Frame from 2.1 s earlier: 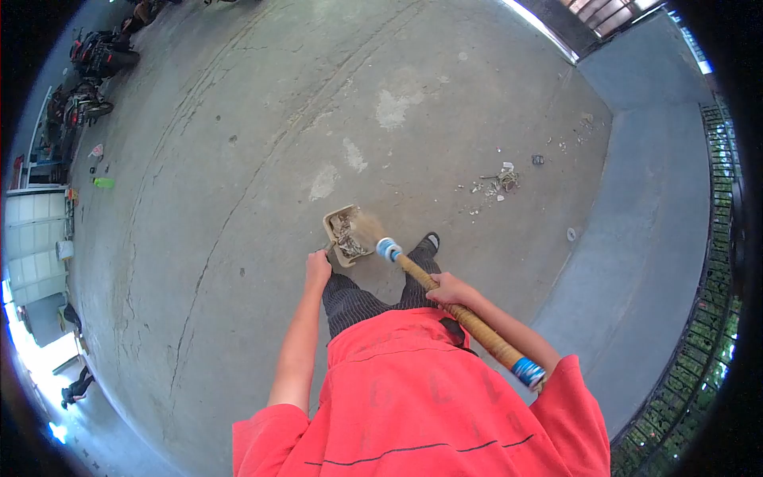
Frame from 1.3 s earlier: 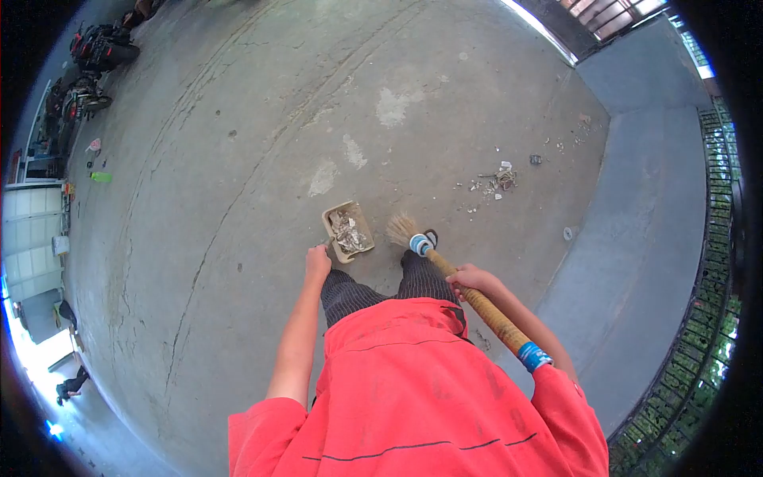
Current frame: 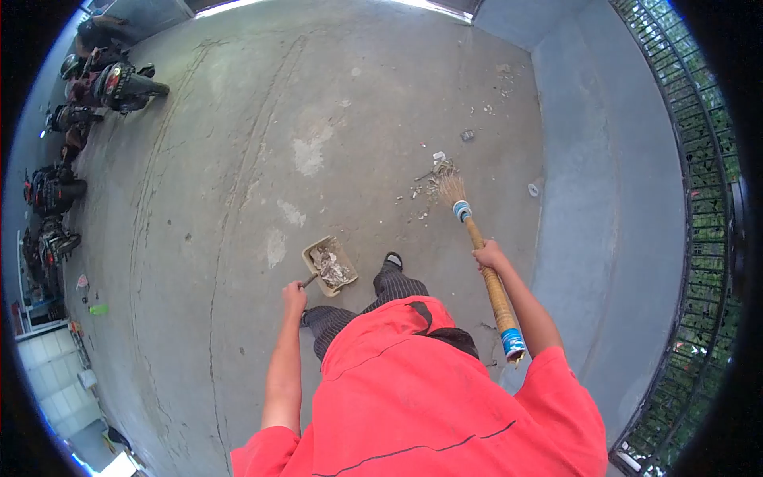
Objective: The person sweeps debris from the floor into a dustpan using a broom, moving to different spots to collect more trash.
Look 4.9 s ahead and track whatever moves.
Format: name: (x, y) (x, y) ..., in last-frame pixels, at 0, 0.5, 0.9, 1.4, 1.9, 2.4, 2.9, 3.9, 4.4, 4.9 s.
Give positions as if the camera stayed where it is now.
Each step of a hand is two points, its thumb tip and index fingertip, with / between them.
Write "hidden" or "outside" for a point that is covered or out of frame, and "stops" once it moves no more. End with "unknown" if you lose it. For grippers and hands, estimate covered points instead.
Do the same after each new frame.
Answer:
straw broom with wooden handle: (479, 244) (456, 271) (465, 237) (443, 252) (445, 257) (457, 243) (431, 266) (415, 250) (385, 248) (407, 245)
beige long-handled dustpan: (329, 266) (360, 238) (351, 234) (347, 235) (346, 237) (347, 238) (340, 240) (335, 243) (324, 250) (323, 248)
left hand: (302, 288)/(302, 282) (332, 257)/(331, 253) (315, 262)/(314, 259) (329, 256)/(327, 255) (323, 260)/(322, 258) (320, 262)/(319, 261) (318, 263)/(317, 260) (303, 277)/(301, 272) stops
right hand: (472, 253)/(476, 252) (456, 281)/(454, 275) (468, 252)/(467, 246) (442, 261)/(441, 254) (453, 272)/(448, 262) (455, 254)/(457, 248) (431, 276)/(428, 268) (419, 266)/(419, 248) (392, 258)/(386, 243) (413, 262)/(410, 240)

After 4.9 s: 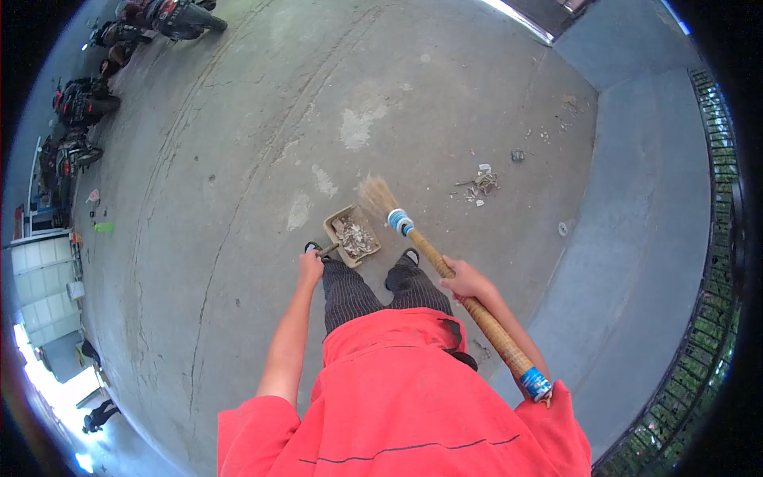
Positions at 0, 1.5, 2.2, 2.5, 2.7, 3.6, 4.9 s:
straw broom with wooden handle: (440, 265) (463, 292) (442, 266) (428, 274) (439, 287) (486, 282) (431, 273)
beige long-handled dustpan: (352, 235) (369, 237) (364, 240) (359, 245) (358, 247) (361, 237) (353, 236)
right hand: (442, 284)/(444, 259) (459, 301)/(459, 284) (442, 279)/(443, 259) (426, 285)/(424, 272) (436, 295)/(434, 283) (482, 289)/(485, 289) (429, 282)/(436, 275)

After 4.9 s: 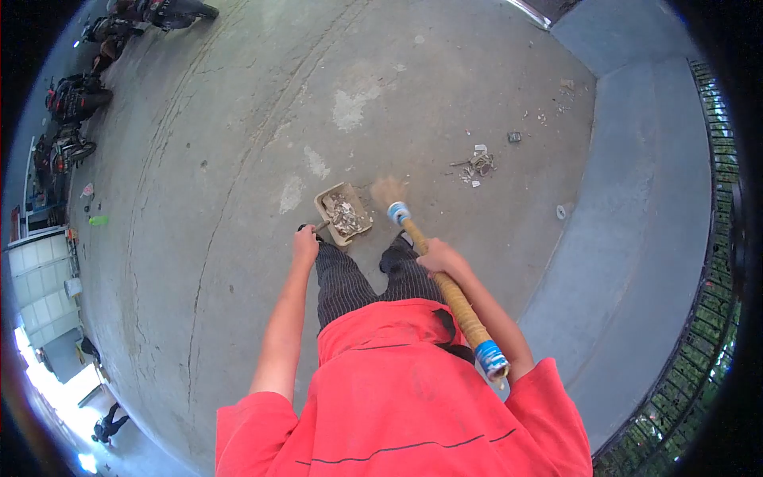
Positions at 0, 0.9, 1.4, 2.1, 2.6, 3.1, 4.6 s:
straw broom with wooden handle: (424, 249) (454, 235) (416, 272) (463, 272) (394, 312) (497, 275) (500, 261)
beige long-handled dustpan: (343, 213) (344, 213) (339, 213) (345, 222) (343, 224) (359, 230) (418, 184)
left hand: (314, 235)/(314, 228) (314, 234)/(314, 227) (312, 239)/(312, 232) (307, 245)/(308, 243) (312, 237)/(314, 236) (316, 241)/(316, 239) (393, 209)/(395, 209)
right hand: (422, 258)/(430, 251) (447, 244)/(454, 238) (413, 284)/(416, 274) (454, 278)/(459, 278) (388, 321)/(391, 315) (489, 279)/(490, 279) (490, 311)/(506, 293)

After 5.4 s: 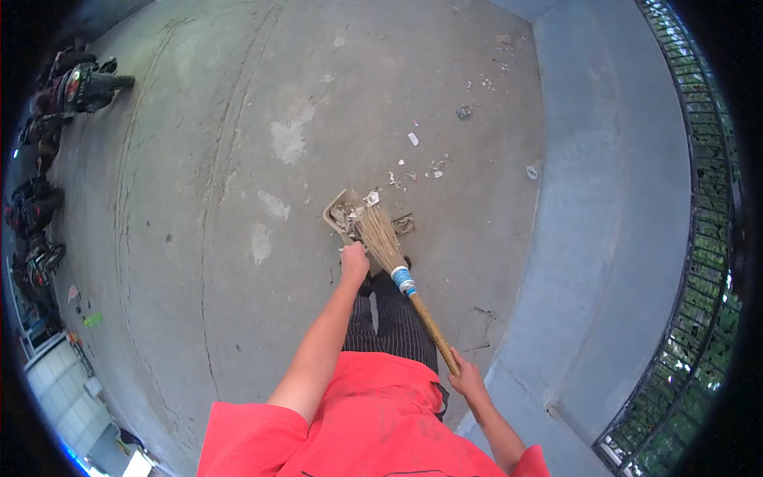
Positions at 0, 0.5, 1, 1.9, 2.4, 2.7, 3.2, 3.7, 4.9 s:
straw broom with wooden handle: (420, 310) (474, 227) (453, 295) (480, 219) (456, 278) (442, 309) (466, 233) (456, 252) (440, 304)
beige long-handled dustpan: (348, 218) (363, 223) (379, 231) (380, 234) (372, 238) (364, 238) (364, 239) (347, 248) (353, 242)
left hand: (360, 253)/(361, 251) (371, 243)/(370, 240) (377, 245)/(378, 240) (357, 251)/(358, 248) (347, 257)/(345, 255) (348, 254)/(349, 252) (339, 267)/(338, 265) (325, 274)/(326, 272) (331, 262)/(332, 260)
right hand: (452, 375)/(455, 347) (486, 271)/(493, 249) (483, 340)/(482, 316) (482, 245)/(487, 222) (478, 321)/(478, 295) (479, 353)/(474, 327) (487, 282)/(492, 255) (480, 289)/(479, 265) (481, 345)/(477, 322)

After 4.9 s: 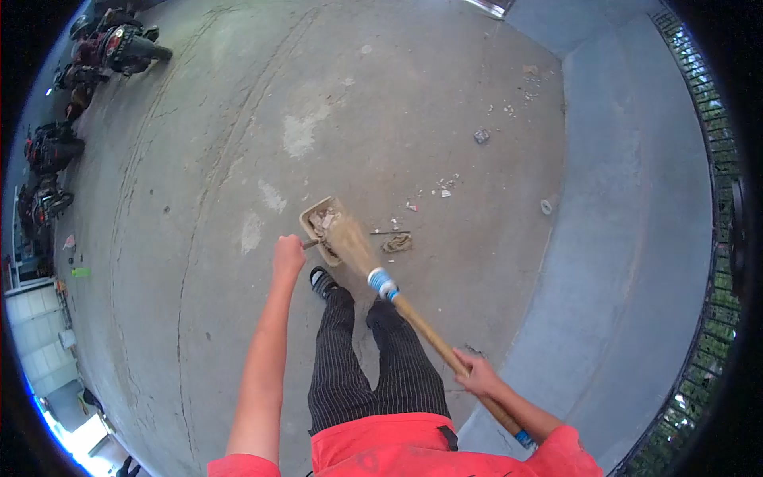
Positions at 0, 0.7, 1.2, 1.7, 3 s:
straw broom with wooden handle: (415, 320) (498, 278) (450, 319) (454, 313) (440, 347)
beige long-handled dustpan: (327, 229) (342, 230) (347, 227) (350, 229) (345, 237)
left hand: (298, 245)/(300, 245) (306, 244)/(308, 243) (313, 249)/(316, 248) (308, 242)/(312, 241) (311, 248)/(314, 247)
right hand: (457, 378)/(456, 348) (512, 334)/(519, 336) (477, 370)/(485, 362) (486, 373)/(495, 362) (471, 402)/(476, 388)

